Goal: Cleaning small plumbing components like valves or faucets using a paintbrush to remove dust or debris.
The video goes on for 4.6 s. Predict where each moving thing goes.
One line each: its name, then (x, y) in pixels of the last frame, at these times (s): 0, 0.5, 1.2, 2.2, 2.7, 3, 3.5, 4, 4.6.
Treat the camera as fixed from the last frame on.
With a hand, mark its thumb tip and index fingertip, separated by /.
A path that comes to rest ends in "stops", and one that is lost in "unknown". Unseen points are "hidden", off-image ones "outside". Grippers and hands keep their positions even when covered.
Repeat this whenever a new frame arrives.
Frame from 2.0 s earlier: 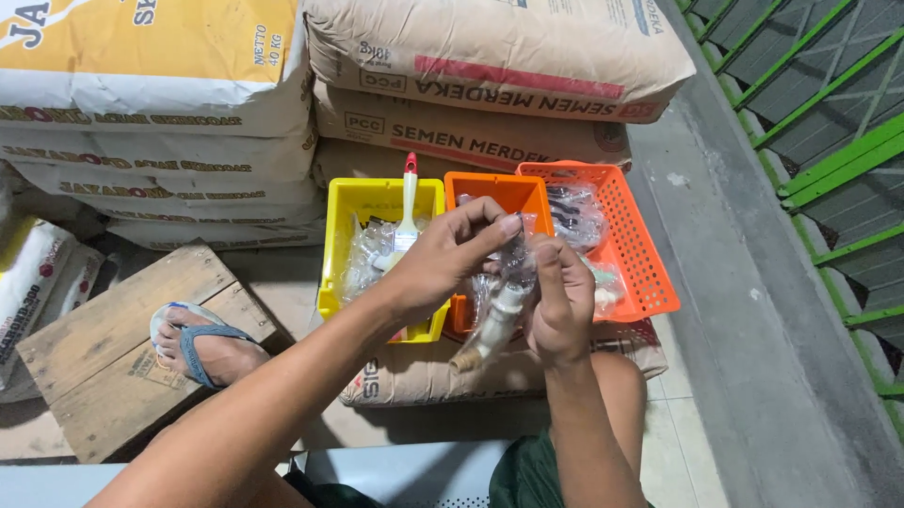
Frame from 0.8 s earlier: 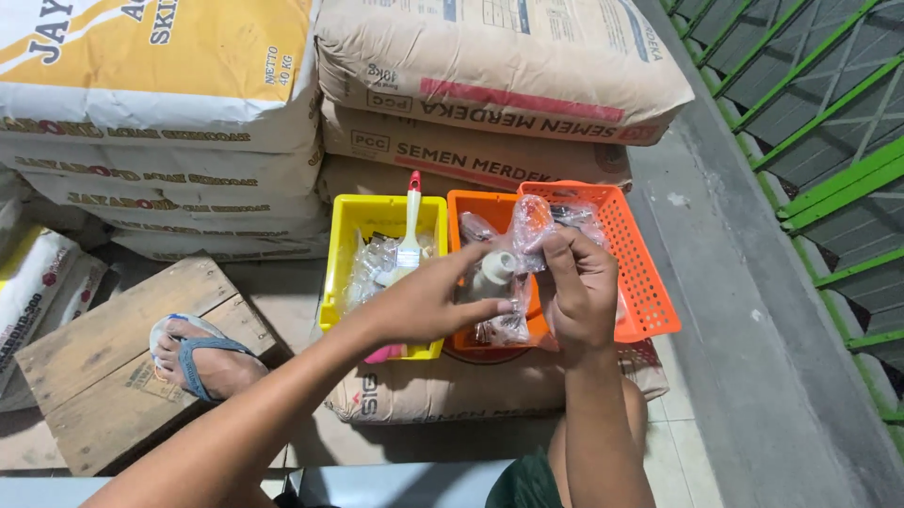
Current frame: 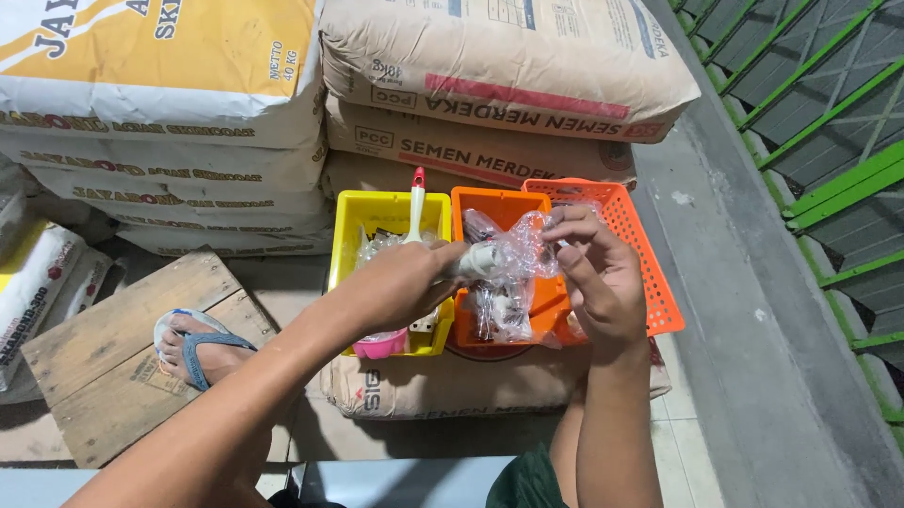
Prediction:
white plastic faucet with brass tip: (475, 261) (471, 258) (473, 268) (495, 224) (486, 217) (481, 217) (485, 227) (480, 228) (474, 228)
clear plastic bag: (520, 251) (512, 258) (501, 265) (489, 226) (483, 213) (480, 210) (490, 225) (488, 225) (480, 224)
left hand: (446, 288)/(464, 271) (449, 270)/(465, 253) (445, 286)/(466, 261) (462, 222)/(467, 222) (429, 184)/(443, 198) (422, 177)/(441, 187) (441, 177)/(444, 179) (441, 178)/(438, 176) (428, 178)/(423, 177)
right hand: (566, 249)/(549, 238) (548, 250)/(535, 268) (487, 283)/(482, 257) (525, 243)/(492, 229) (535, 245)/(503, 223) (531, 250)/(504, 218) (541, 255)/(525, 226) (537, 253)/(524, 236) (526, 244)/(516, 237)

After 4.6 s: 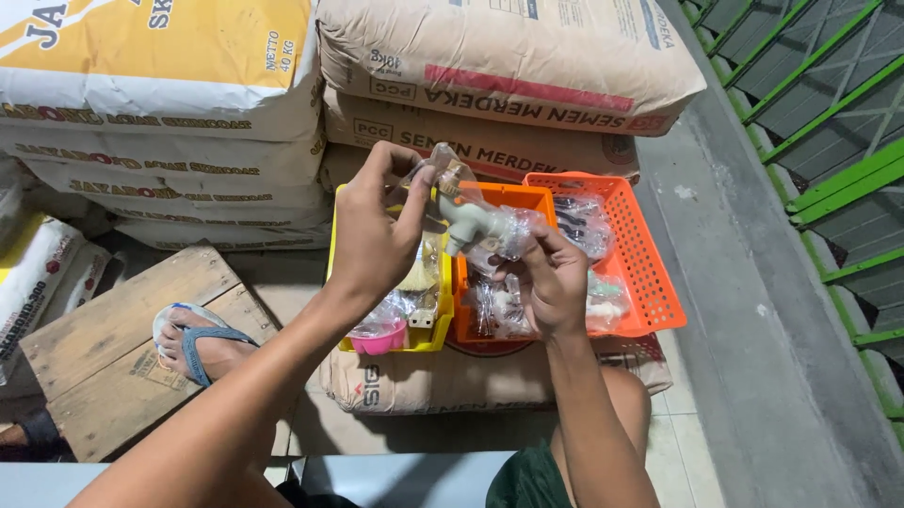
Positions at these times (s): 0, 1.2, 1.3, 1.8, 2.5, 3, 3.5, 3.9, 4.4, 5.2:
white plastic faucet with brass tip: (475, 223) (496, 238) (497, 241) (514, 253) (531, 257) (541, 244) (540, 228) (528, 235) (521, 257) (524, 249)
clear plastic bag: (480, 219) (464, 223) (466, 233) (496, 255) (514, 273) (515, 258) (507, 250) (507, 222) (513, 223) (480, 222)
left hand: (426, 171)/(421, 170) (455, 185)/(426, 165) (478, 223)/(471, 203) (503, 304)/(504, 214) (508, 307)/(515, 239) (494, 272)/(500, 224) (488, 242)/(492, 207) (486, 234)/(505, 192) (503, 260)/(525, 241) (445, 185)/(452, 200)
right hand: (527, 239)/(517, 232) (568, 224)/(550, 214) (545, 227)/(529, 215) (519, 246)/(531, 232) (562, 221)/(564, 243) (593, 214)/(587, 235) (596, 199)/(559, 219) (558, 219)/(531, 229) (529, 217)/(501, 214) (538, 216)/(522, 223)

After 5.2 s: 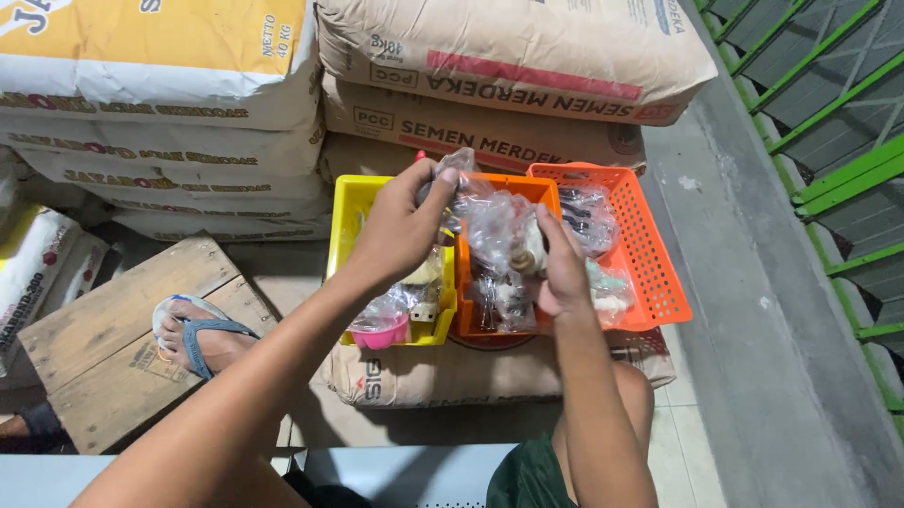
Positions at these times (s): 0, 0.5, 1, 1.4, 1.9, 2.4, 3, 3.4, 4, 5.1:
white plastic faucet with brass tip: (528, 243) (492, 291) (500, 296) (500, 296) (500, 296) (500, 296) (500, 296) (500, 296) hidden hidden
clear plastic bag: (483, 214) (490, 227) (503, 255) (506, 262) (501, 246) (506, 247) (514, 248) (509, 261) (506, 282) (522, 270)
left hand: (448, 176)/(455, 191) (442, 242)/(455, 232) (461, 257)/(475, 251) (502, 261)/(484, 269) (474, 245)/(473, 242) (475, 237)/(471, 238) (500, 249)/(496, 254) (507, 254)/(507, 255) (490, 241)/(496, 256) (513, 280)/(520, 257)
right hand: (542, 208)/(526, 216) (495, 270)/(502, 251) (517, 248)/(514, 222) (500, 276)/(493, 261) (497, 259)/(491, 235) (570, 243)/(556, 193) (523, 256)/(525, 214) (519, 272)/(533, 201) (528, 268)/(536, 263) (547, 234)/(573, 241)

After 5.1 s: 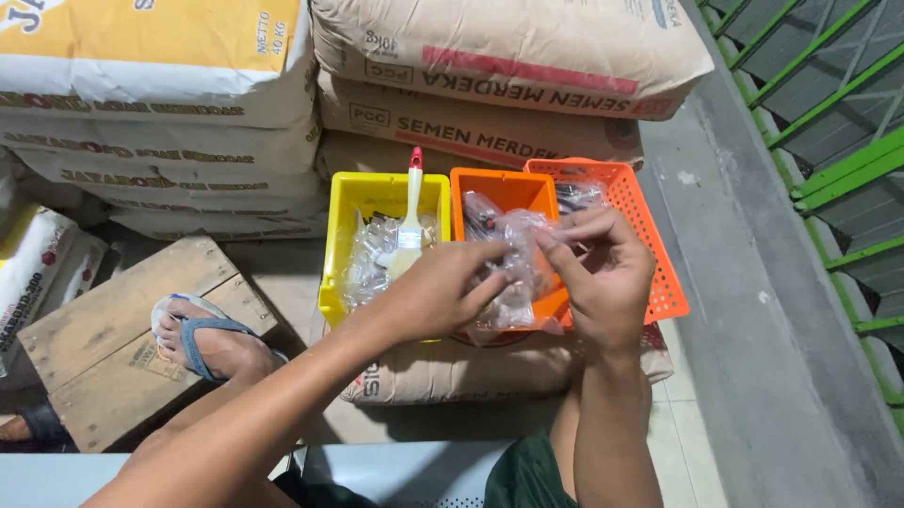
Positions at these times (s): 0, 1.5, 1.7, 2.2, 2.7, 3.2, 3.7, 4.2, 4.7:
white plastic faucet with brass tip: hidden (569, 267) (618, 242) (541, 195) (584, 234) (621, 266) (646, 305) (590, 247) (502, 249)
paintbrush with red-tipped white handle: (411, 219) (411, 219) (411, 219) (429, 216) (438, 206) (426, 211) (435, 205) (442, 191) (411, 180)
left hand: (508, 278)/(516, 256) (499, 258)/(493, 251) (506, 238)/(495, 227) (448, 234)/(427, 214) (446, 209)/(442, 195) (441, 205)/(434, 189) (447, 207)/(441, 189) (453, 192)/(449, 172) (440, 197)/(438, 172)
right hand: (542, 232)/(569, 239) (569, 258)/(582, 221) (626, 244)/(652, 198) (568, 180)/(577, 126) (494, 258)/(527, 227) (591, 251)/(608, 251) (606, 314)/(619, 283) (584, 248)/(638, 179) (513, 224)/(520, 198)

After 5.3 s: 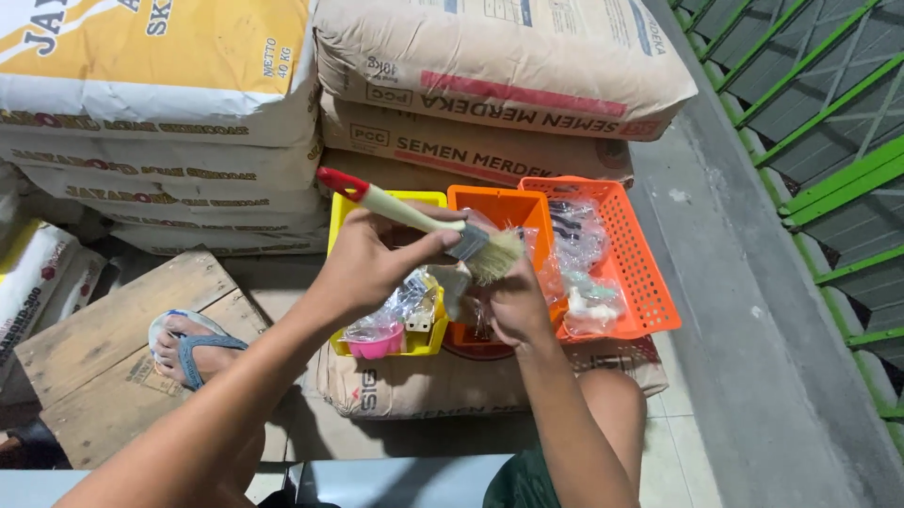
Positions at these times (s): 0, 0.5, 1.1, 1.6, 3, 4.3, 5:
white plastic faucet with brass tip: (463, 282) (500, 249) (502, 221) (488, 221) (491, 230) (502, 231) (486, 235)
paintbrush with red-tipped white handle: (421, 222) (437, 238) (386, 187) (428, 225) (368, 165) (393, 185) (378, 176)
left hand: (459, 239)/(462, 211) (466, 263)/(470, 240) (427, 195)/(428, 172) (458, 238)/(465, 211) (407, 181)/(409, 164) (436, 200)/(441, 184) (418, 184)/(406, 218)
right hand: (466, 261)/(467, 230) (502, 220)/(504, 216) (524, 229)/(494, 239) (507, 237)/(485, 244) (490, 242)/(509, 232) (477, 257)/(490, 222) (484, 250)/(489, 228)

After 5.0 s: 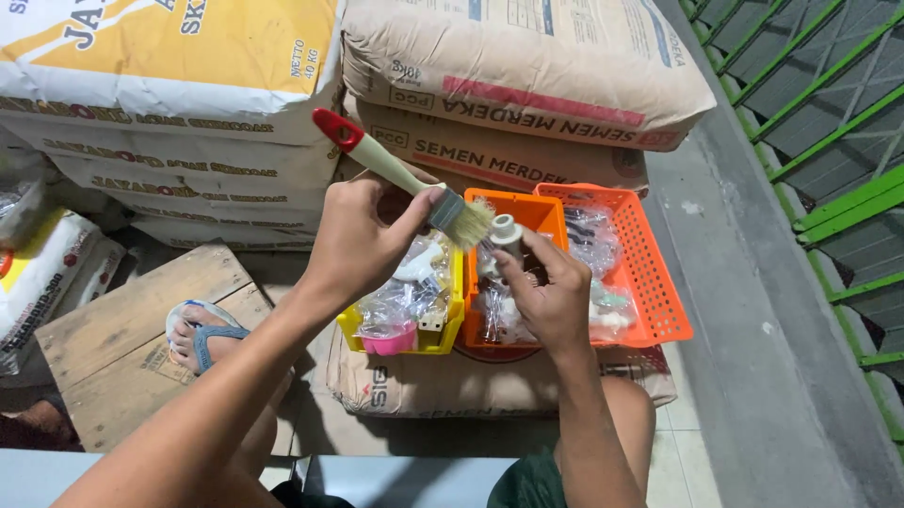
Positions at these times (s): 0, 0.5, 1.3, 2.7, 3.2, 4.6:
white plastic faucet with brass tip: (503, 240) (532, 269) (523, 247) (525, 225) (549, 235) (503, 226)
paintbrush with red-tipped white handle: (404, 178) (459, 215) (399, 172) (426, 201) (386, 165) (444, 212)
left hand: (442, 187)/(428, 220) (488, 234)/(480, 215) (444, 184)/(442, 187) (467, 214)/(465, 197) (434, 178)/(432, 163) (484, 237)/(484, 210)
right hand: (500, 254)/(507, 233) (485, 266)/(519, 254) (520, 254)/(535, 226) (558, 240)/(547, 231) (577, 240)/(567, 231) (533, 232)/(516, 238)

